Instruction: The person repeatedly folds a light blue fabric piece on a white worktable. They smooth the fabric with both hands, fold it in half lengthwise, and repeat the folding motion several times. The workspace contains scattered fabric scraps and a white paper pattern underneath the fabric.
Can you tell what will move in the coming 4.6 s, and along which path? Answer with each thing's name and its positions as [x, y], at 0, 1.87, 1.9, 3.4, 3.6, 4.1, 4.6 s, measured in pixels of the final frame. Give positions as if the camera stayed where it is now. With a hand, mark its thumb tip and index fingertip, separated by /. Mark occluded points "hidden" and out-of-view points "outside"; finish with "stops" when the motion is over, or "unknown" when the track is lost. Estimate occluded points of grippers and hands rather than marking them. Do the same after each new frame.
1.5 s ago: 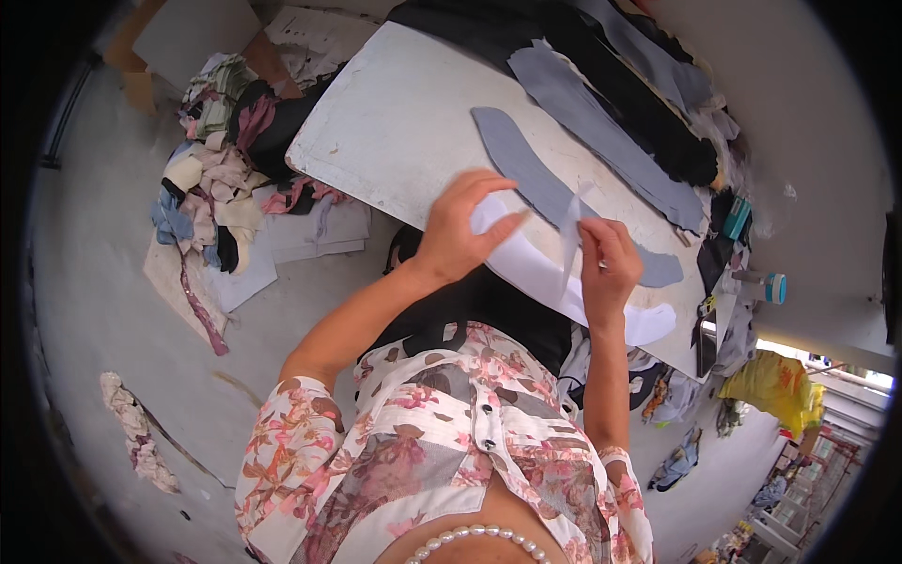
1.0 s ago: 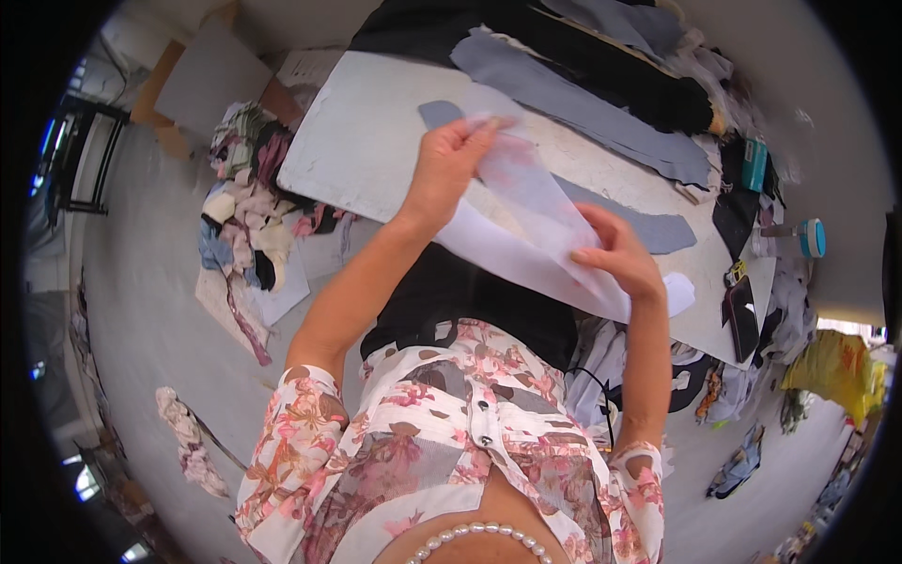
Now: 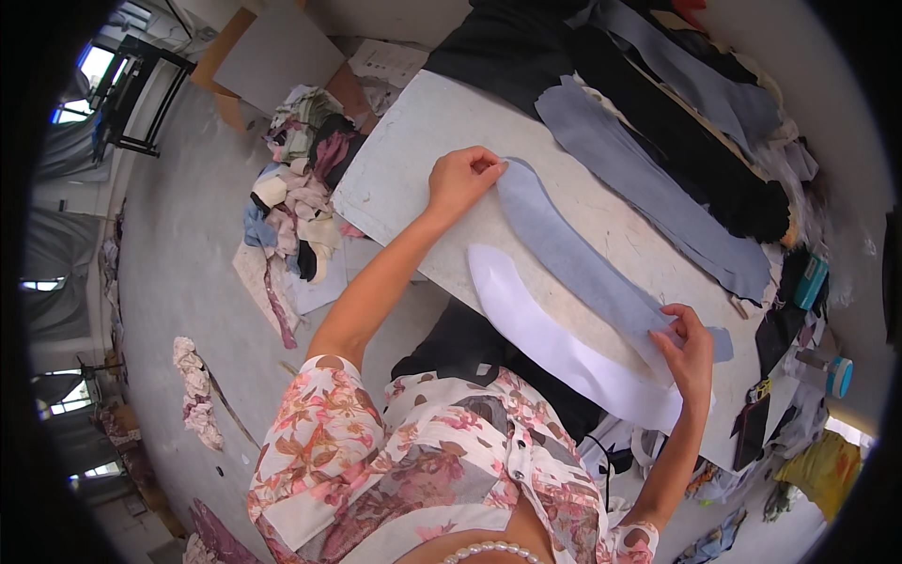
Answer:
sheer white interfacing strip: [585, 271] [620, 297] [620, 298] [600, 268] stops
curved blue-gray fabric strip: [651, 195] [651, 195] [651, 195] [651, 195] [651, 195] [660, 199] [673, 207]
left hand: [502, 169]/[495, 169] [578, 338]/[620, 282] [578, 338]/[621, 283] [604, 365]/[650, 321] [610, 364]/[654, 323] [573, 288]/[585, 269] [556, 135]/[559, 134]
right hand: [655, 338]/[666, 315] [668, 326]/[684, 301] [670, 326]/[685, 301] [729, 313]/[715, 322] [739, 295]/[732, 301] [569, 120]/[576, 111] [596, 113]/[597, 108]

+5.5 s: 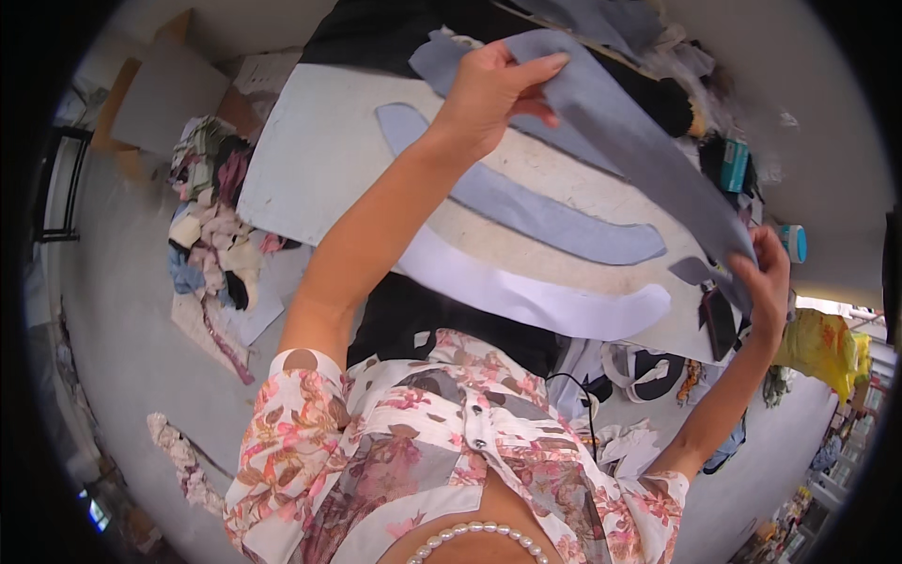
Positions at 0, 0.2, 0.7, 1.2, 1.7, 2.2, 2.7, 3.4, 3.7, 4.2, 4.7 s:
curved blue-gray fabric strip: [651, 158] [529, 215] [484, 203] [482, 198] [489, 202] [492, 202] [508, 211] [479, 190] [496, 200] [501, 209] [505, 209]
left hand: [552, 64]/[550, 66] [443, 143]/[440, 146] [391, 121]/[386, 129] [392, 117]/[378, 119] [427, 156]/[425, 118] [464, 204]/[469, 152] [487, 233]/[501, 174] [537, 277]/[566, 218] [544, 293]/[577, 236] [564, 306]/[601, 250] [562, 307]/[599, 251]
right hand: [724, 256]/[734, 243] [617, 301]/[632, 282] [547, 262]/[563, 243] [541, 249]/[558, 228] [548, 236]/[561, 221] [555, 227]/[566, 212] [561, 223]/[574, 206] [583, 234]/[594, 212] [615, 251]/[624, 229] [629, 250]/[640, 228] [643, 245]/[658, 230]

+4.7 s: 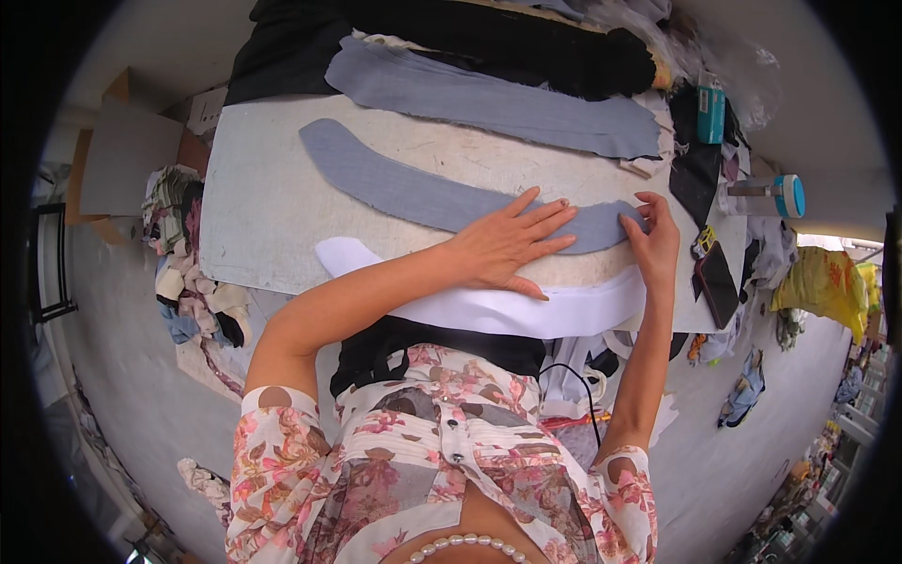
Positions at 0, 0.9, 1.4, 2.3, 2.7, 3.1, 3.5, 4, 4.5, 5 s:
sheer white interfacing strip: [482, 309] [482, 309] [427, 281] [438, 254] [629, 236] [474, 217] [444, 206] [445, 207] [451, 209] [468, 213]
left hand: [540, 303]/[573, 235] [463, 201]/[466, 163] [345, 244]/[342, 216] [377, 214]/[393, 206] [502, 154]/[499, 134] [366, 169]/[368, 166] [330, 150]/[327, 157] [327, 149]/[318, 150] [378, 161]/[369, 123] [431, 204]/[436, 154]
right hand: [625, 218]/[638, 199] [504, 243]/[505, 236] [390, 264]/[391, 260] [449, 284]/[434, 208] [708, 306]/[719, 258] [578, 272]/[578, 235] [534, 239]/[532, 203] [529, 232]/[527, 198] [530, 224]/[532, 189] [548, 219]/[551, 185]

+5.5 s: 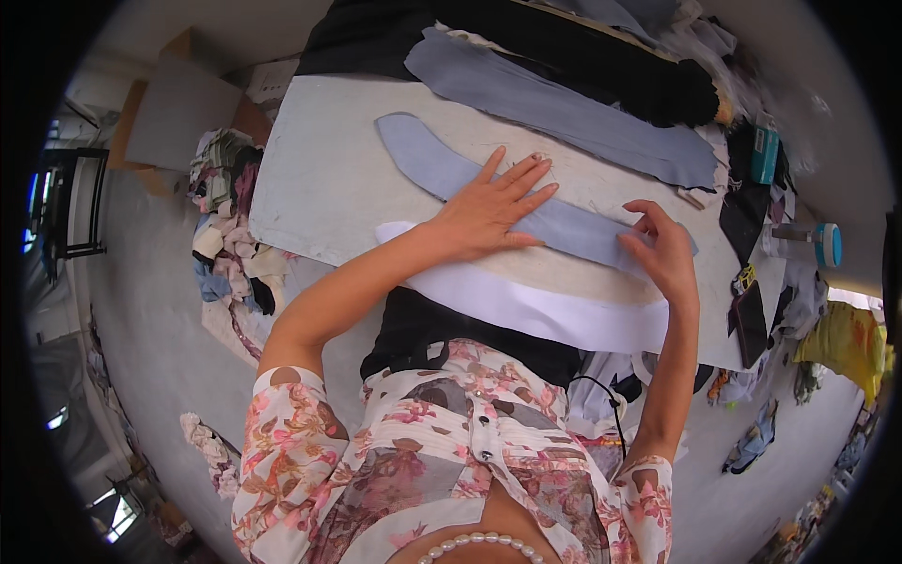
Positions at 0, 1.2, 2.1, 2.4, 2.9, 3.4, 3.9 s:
sheer white interfacing strip: [547, 221] [521, 208] [487, 205] [487, 205] [487, 205] [487, 205] hidden
curved blue-gray fabric strip: [564, 113] [564, 113] [564, 113] [565, 113] [575, 113] [531, 86] [581, 223]
left hand: [535, 245]/[554, 185] [583, 295]/[617, 233] [580, 270]/[593, 228] [466, 192]/[469, 183] [433, 74]/[454, 87] [462, 23]/[468, 29] [478, 116]/[479, 120]
right hand: [622, 243]/[628, 210] [674, 258]/[686, 233] [526, 97]/[527, 88] [455, 71]/[459, 60] [469, 57]/[468, 51] [576, 115]/[576, 93] [683, 307]/[701, 289]

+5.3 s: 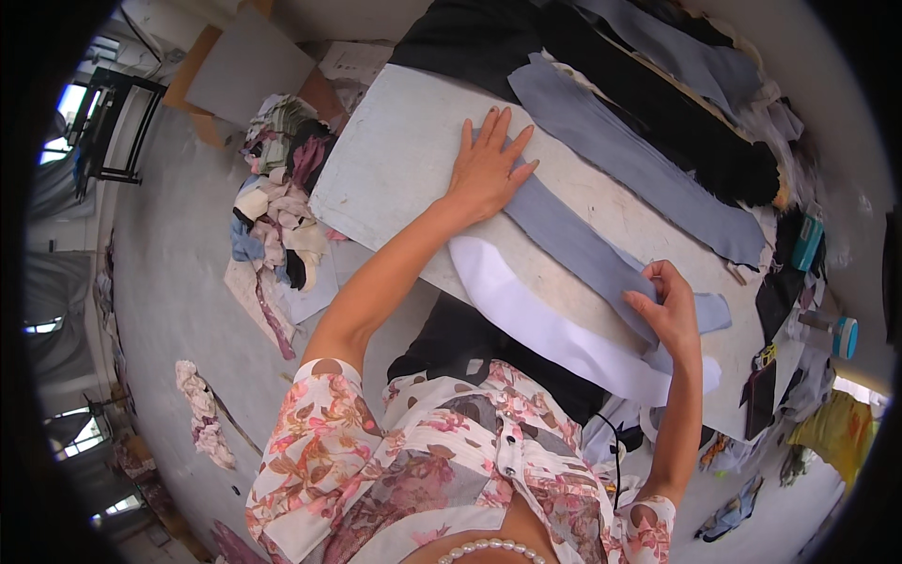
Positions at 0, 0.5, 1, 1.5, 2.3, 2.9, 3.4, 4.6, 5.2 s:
curved blue-gray fabric strip: [578, 247] [587, 254] [602, 268] [622, 277] [587, 253] [587, 253] [571, 242] stops
sheer white interfacing strip: [564, 341] [564, 341] [564, 341] [564, 341] [564, 341] [564, 341] [564, 341] [544, 289] [711, 312]
left hand: [528, 165]/[528, 128] [557, 199]/[566, 163] [600, 247]/[616, 206] unknown
right hand: [627, 299]/[645, 282] [643, 286]/[658, 273] [641, 282]/[657, 269] [672, 306]/[689, 290] [709, 327]/[722, 310] [730, 302]/[731, 298] [710, 294]/[708, 292] [537, 290]/[537, 267] [765, 404]/[787, 361]

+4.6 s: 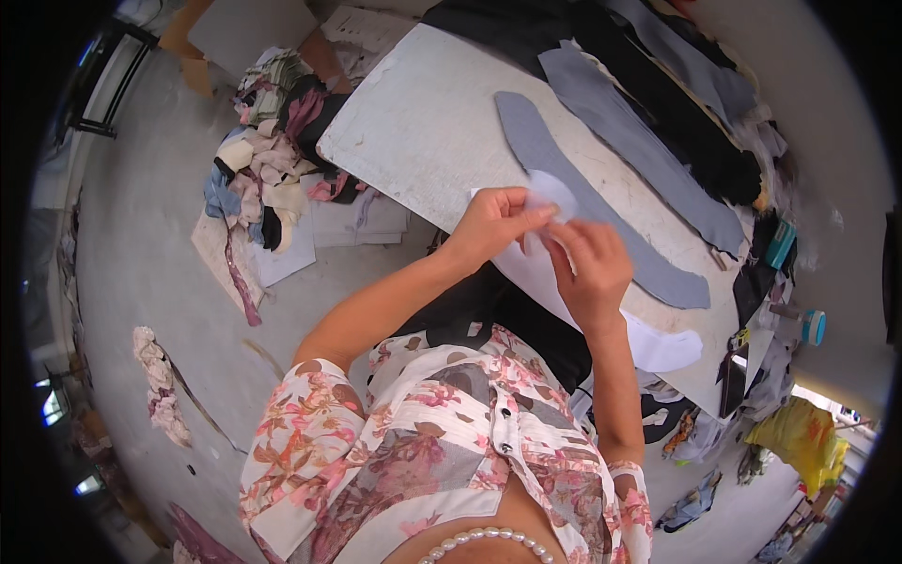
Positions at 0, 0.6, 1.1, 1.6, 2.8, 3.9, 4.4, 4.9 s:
sheer white interfacing strip: [547, 254] [702, 290] [565, 227] [570, 211] [583, 222] [572, 204] stops
left hand: [549, 212]/[553, 219] [668, 195]/[665, 189] [513, 133]/[509, 134] [499, 105]/[488, 105] [577, 187]/[592, 155] [623, 273]/[649, 237] [622, 273]/[648, 245] [621, 277]/[648, 244]
right hand: [553, 246]/[560, 222] [749, 370]/[765, 335] [630, 290]/[641, 262] [621, 253]/[632, 231] [633, 254]/[648, 229] [669, 281]/[682, 255] [691, 293]/[709, 276] [703, 292]/[717, 283]

